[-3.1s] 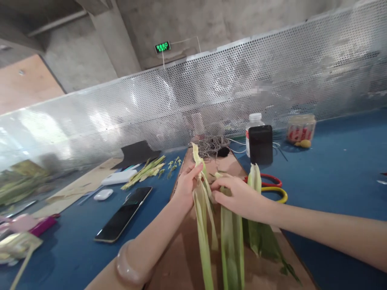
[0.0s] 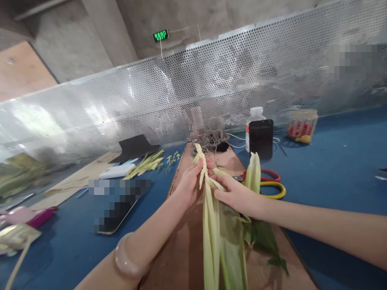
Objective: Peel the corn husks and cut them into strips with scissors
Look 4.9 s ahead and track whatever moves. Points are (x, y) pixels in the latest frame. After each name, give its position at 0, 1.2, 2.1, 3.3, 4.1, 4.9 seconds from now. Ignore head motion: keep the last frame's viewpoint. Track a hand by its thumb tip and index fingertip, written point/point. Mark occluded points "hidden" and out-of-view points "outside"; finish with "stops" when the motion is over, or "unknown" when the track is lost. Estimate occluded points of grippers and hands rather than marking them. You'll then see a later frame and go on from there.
left hand: (203, 157)/(210, 159) (205, 159)/(213, 162) (202, 158)/(211, 157) (213, 163)/(213, 170) (214, 162)/(213, 172) (212, 159)/(217, 160)
right hand: (215, 192)/(206, 186) (213, 182)/(212, 176) (211, 204)/(200, 188) (213, 186)/(212, 194) (217, 187)/(212, 195) (217, 184)/(218, 192)

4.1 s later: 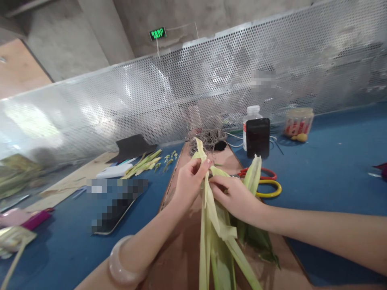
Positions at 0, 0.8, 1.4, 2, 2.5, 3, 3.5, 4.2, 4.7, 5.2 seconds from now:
pale twisted corn husk: (206, 173) (204, 173) (205, 172) (205, 174) (200, 172) (198, 164) (195, 161) (210, 157) (209, 159) (205, 150)
light green corn husk strips: (223, 254) (223, 254) (223, 254) (223, 254) (228, 235) (224, 245) (224, 245) (237, 238) (241, 238) (242, 238)
left hand: (210, 161)/(209, 171) (208, 158)/(213, 158) (207, 159)/(214, 160) (208, 160)/(212, 160) (201, 155)/(207, 157) (203, 160)/(203, 162) (196, 156)/(197, 163) (215, 170)/(214, 151) (205, 158)/(213, 156) (208, 163)/(208, 157)
right hand: (213, 186)/(208, 194) (213, 183)/(215, 190) (212, 182)/(210, 189) (212, 180)/(216, 189) (218, 169)/(212, 170) (207, 195)/(205, 198) (204, 202)/(208, 204) (219, 170)/(212, 176) (214, 179)/(211, 185) (220, 180)/(211, 166)

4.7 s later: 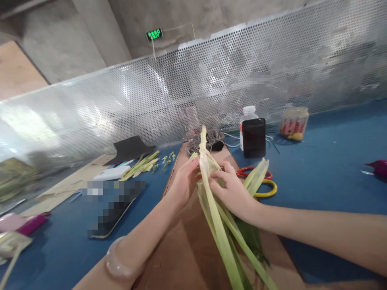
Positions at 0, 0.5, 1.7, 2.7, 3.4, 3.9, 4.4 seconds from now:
pale twisted corn husk: (204, 160) (200, 151) (199, 152) (196, 157) stops
left hand: (201, 159)/(209, 157) (203, 163)/(203, 158) (202, 161)/(207, 163) (203, 164)/(206, 166) (204, 167)/(206, 167) (204, 167)/(205, 164) (202, 170)/(204, 165)
right hand: (210, 180)/(207, 186) (215, 181)/(206, 166) (210, 175)/(205, 177) (210, 172)/(206, 181) (213, 174)/(212, 187) (207, 174)/(206, 180) (208, 173)/(209, 185)

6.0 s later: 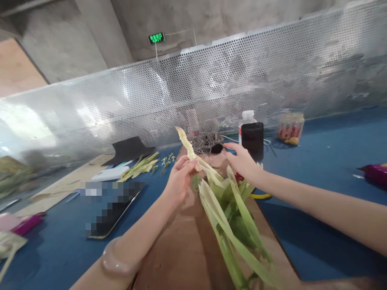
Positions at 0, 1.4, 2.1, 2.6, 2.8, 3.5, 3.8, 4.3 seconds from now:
pale twisted corn husk: (193, 157) (105, 191) stops
broad green corn husk: (237, 217) (237, 217) (237, 217) (237, 217) (237, 217) (236, 218) (238, 182) outside
long narrow corn husk: hidden (216, 225) (218, 224) (211, 223) (210, 223) (211, 225) (214, 223) (322, 238)
light green corn husk strips: (245, 217) (245, 217) (249, 216) (261, 222) (294, 211) (327, 174) stops
left hand: (197, 162)/(196, 161) (150, 160)/(140, 155) (217, 188)/(212, 183) unknown
right hand: (226, 152)/(222, 147) (216, 169)/(212, 177) (269, 201)/(231, 193) (246, 201)/(240, 208) (275, 195)/(256, 198) (273, 217)/(241, 218) (254, 187)/(244, 189) outside

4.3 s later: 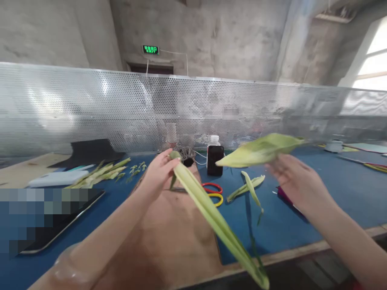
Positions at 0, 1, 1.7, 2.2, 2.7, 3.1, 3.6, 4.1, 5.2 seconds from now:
broad green corn husk: (260, 151) (302, 120) (225, 177) (162, 181) (158, 173) (157, 174) (158, 176) (161, 179) (167, 174)
long narrow corn husk: (216, 219) (281, 220) (299, 240) (273, 195) (260, 172) stops
left hand: (180, 159)/(175, 149) (267, 178)/(267, 172) (212, 165)/(229, 173) (165, 174)/(168, 172) (158, 170)/(157, 161) (156, 171)/(159, 164) (159, 170)/(163, 169) (162, 173)/(165, 172) (164, 173)/(149, 157)
right hand: (278, 156)/(278, 156) (313, 134)/(309, 132) (233, 189)/(224, 184) unknown

